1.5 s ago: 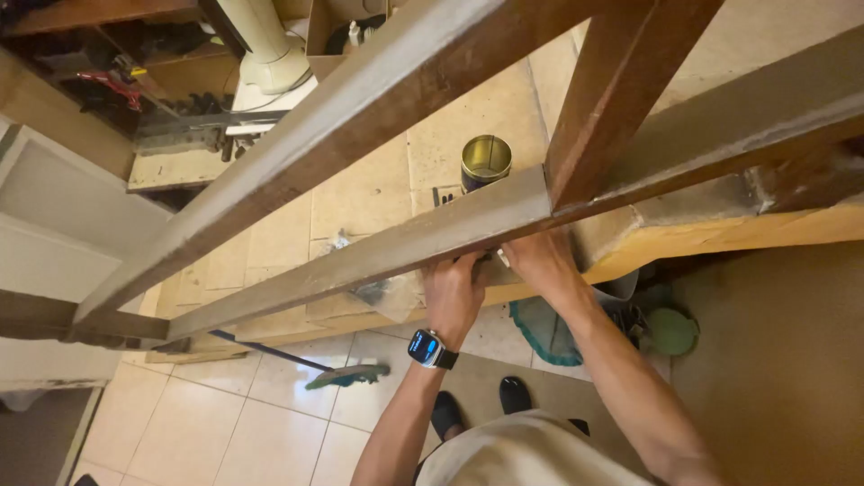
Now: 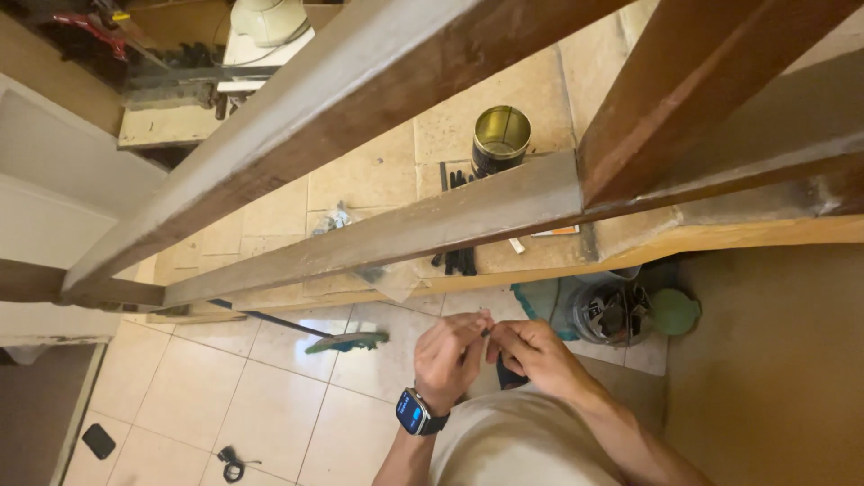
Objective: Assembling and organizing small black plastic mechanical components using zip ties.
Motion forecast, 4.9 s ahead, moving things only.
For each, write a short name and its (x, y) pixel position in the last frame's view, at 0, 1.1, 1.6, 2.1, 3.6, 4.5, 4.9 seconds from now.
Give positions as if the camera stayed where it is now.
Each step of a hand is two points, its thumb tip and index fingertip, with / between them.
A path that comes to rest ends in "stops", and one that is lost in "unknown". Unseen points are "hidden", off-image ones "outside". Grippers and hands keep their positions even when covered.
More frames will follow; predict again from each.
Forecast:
bunch of black plastic ties: hidden (451, 320) (468, 300) (472, 306) (427, 324) (433, 309) (434, 302)
left hand: (477, 327)/(479, 324) (455, 324)/(446, 302) (466, 302)/(465, 288) (464, 305)/(470, 291) (416, 319)/(428, 310) (440, 316)/(448, 327) (483, 316)/(453, 314)
right hand: (496, 329)/(495, 357) (470, 236)/(477, 211) (487, 303)/(488, 295) (486, 324)/(487, 319) (464, 350)/(461, 356) (526, 207)/(526, 196) (490, 328)/(492, 316)

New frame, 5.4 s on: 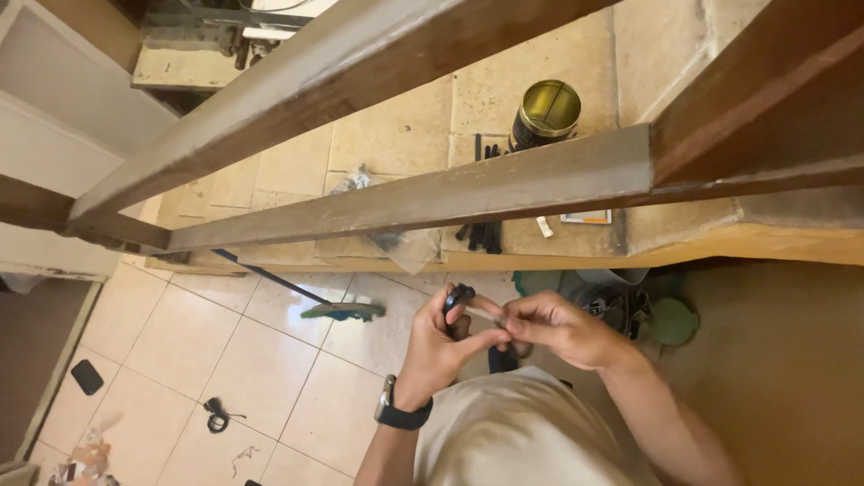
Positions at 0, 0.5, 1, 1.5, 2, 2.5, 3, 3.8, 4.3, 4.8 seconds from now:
bunch of black plastic ties: (458, 298) (444, 319) (456, 337) (457, 349) (472, 344) (474, 339) (472, 334) (467, 313) (445, 310) (463, 299)
single black plastic tie: (501, 313) (493, 337) (498, 343) (511, 337) (507, 311) (505, 303) (498, 310) (498, 300) (498, 294) (516, 296)
left hand: (502, 336)/(484, 311) (483, 343)/(454, 339) (484, 351)/(452, 351) (483, 343)/(466, 346) (484, 344)/(470, 346) (479, 339)/(476, 331) (481, 332)/(467, 340) (505, 340)/(472, 339) (479, 325)/(459, 326) (498, 305)/(478, 313)
right hand: (511, 331)/(508, 343) (505, 342)/(499, 335) (507, 348)/(501, 345) (524, 343)/(518, 336) (519, 321)/(510, 316) (517, 311)/(507, 295) (511, 314)/(500, 300) (519, 337)/(521, 332) (540, 284)/(541, 281) (518, 304)/(512, 288)

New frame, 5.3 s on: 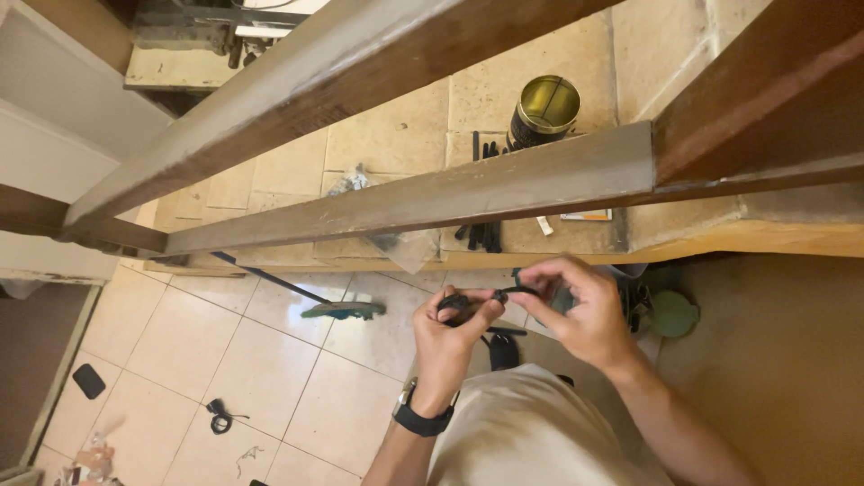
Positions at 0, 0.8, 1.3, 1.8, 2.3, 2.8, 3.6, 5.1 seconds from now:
bunch of black plastic ties: (455, 306) (465, 330) (469, 344) (472, 351) (466, 351) (472, 347) (474, 344) (465, 321)
single black plastic tie: (513, 290) (505, 327) (510, 340) (511, 352) (509, 348) (516, 364) (518, 360) (497, 337)
left hand: (496, 307)/(486, 309) (493, 315)/(489, 314) (498, 330)/(473, 343) (503, 353)/(487, 355) (495, 340)/(463, 356) (500, 358)/(475, 359) (505, 343)/(482, 351) (487, 319)/(492, 318)
right hand: (516, 297)/(526, 281) (515, 323)/(514, 315) (514, 341)/(514, 326) (515, 356)/(519, 344) (509, 350)/(508, 335) (520, 353)/(522, 347) (516, 347)/(522, 341) (530, 317)/(548, 307)

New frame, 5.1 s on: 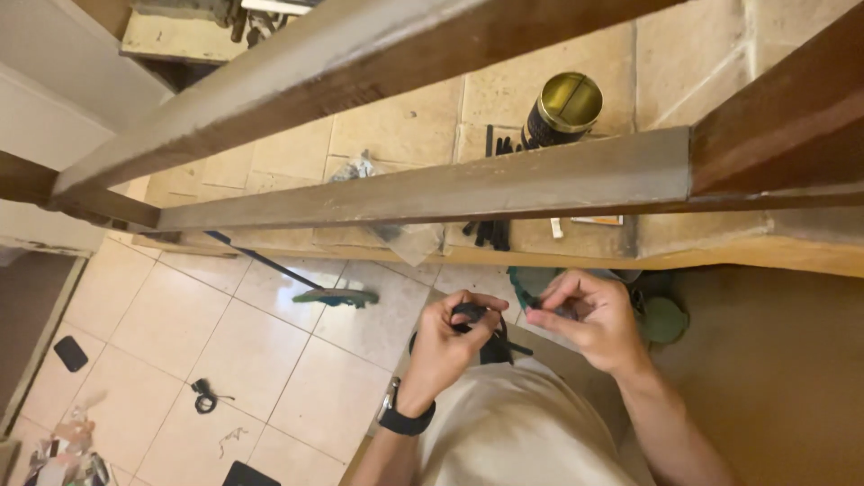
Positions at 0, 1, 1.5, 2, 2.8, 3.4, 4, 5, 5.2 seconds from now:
bunch of black plastic ties: (471, 316) (422, 329) (401, 348) (379, 383) (389, 372) (370, 383) (374, 358) (398, 355) (398, 350)
single black plastic tie: (504, 335) (500, 344) (503, 307) (443, 301) (409, 320) (402, 316) (392, 311) (402, 301) (406, 298)
left hand: (494, 316)/(499, 315) (454, 312)/(435, 339) (422, 337)/(408, 359) (397, 359)/(375, 393) (405, 357)/(394, 345) (385, 370)/(371, 359) (381, 374)/(365, 350) (406, 373)/(384, 341) (402, 371)/(383, 342)
right hand: (537, 317)/(556, 308) (506, 354)/(504, 348) (518, 277)/(513, 273) (440, 280)/(441, 277) (416, 326)/(411, 315) (376, 398)/(352, 378) (400, 306)/(391, 284) (417, 300)/(396, 302) (422, 298)/(404, 299)

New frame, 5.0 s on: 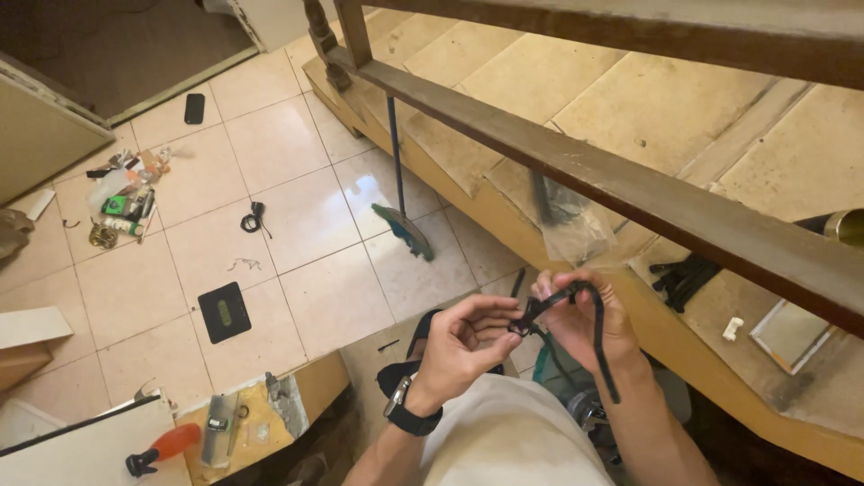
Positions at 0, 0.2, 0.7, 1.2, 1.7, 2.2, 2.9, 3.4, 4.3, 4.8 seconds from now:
bunch of black plastic ties: (524, 323) (521, 319) (505, 306) (515, 308) (523, 313) (514, 309) (519, 309) (523, 306) (525, 316) (516, 333)
single black plastic tie: (574, 288) (572, 288) (543, 302) (554, 291) (565, 282) (575, 272) (575, 271) (548, 283) hidden hidden
left hand: (514, 341)/(514, 303) (508, 337)/(508, 302) (498, 321)/(495, 291) (507, 322)/(506, 304) (513, 323)/(516, 310) (503, 319)/(504, 305) (512, 321)/(513, 306) (517, 323)/(519, 305) (517, 332)/(517, 322) (525, 341)/(522, 332)
right hand: (588, 297)/(566, 284) (586, 299)/(568, 287) (551, 306)/(540, 291) (528, 311)/(524, 290) (537, 312)/(529, 299) (599, 274)/(594, 263) (603, 274)/(602, 261) (568, 288)/(566, 275) (548, 346)/(544, 277) (531, 338)/(522, 315)

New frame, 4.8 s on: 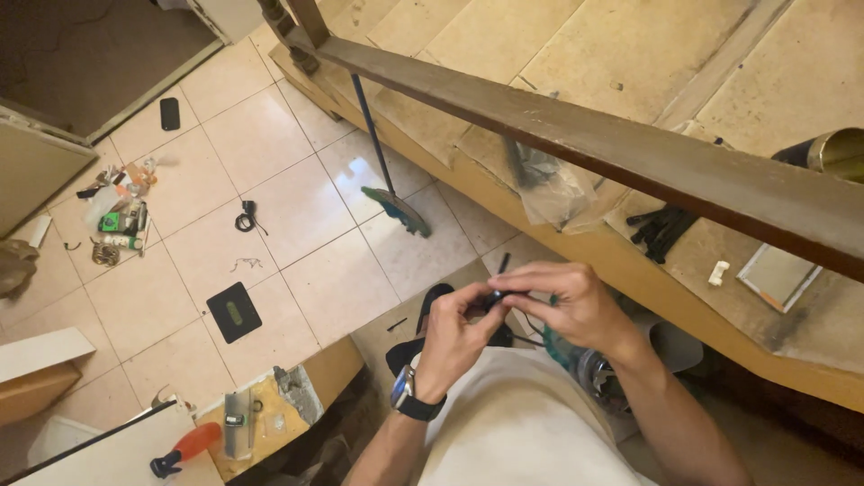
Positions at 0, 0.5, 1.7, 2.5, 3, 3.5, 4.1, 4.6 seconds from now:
bunch of black plastic ties: (494, 298) (495, 319) (375, 473) (259, 485) (242, 416) (210, 380) (225, 392) (220, 398)
left hand: (505, 305)/(502, 296) (495, 321)/(500, 313) outside/(356, 454) outside/(250, 480) (247, 428)/(236, 409) (214, 385)/(215, 388) (242, 389)/(244, 373) (223, 408)/(212, 398)
right hand: (509, 301)/(497, 280) (513, 343)/(498, 306) (384, 473)/(379, 462) (273, 479)/(272, 469) (239, 418)/(247, 406) (210, 383)/(210, 367) (217, 399)/(183, 392) (223, 408)/(205, 407)

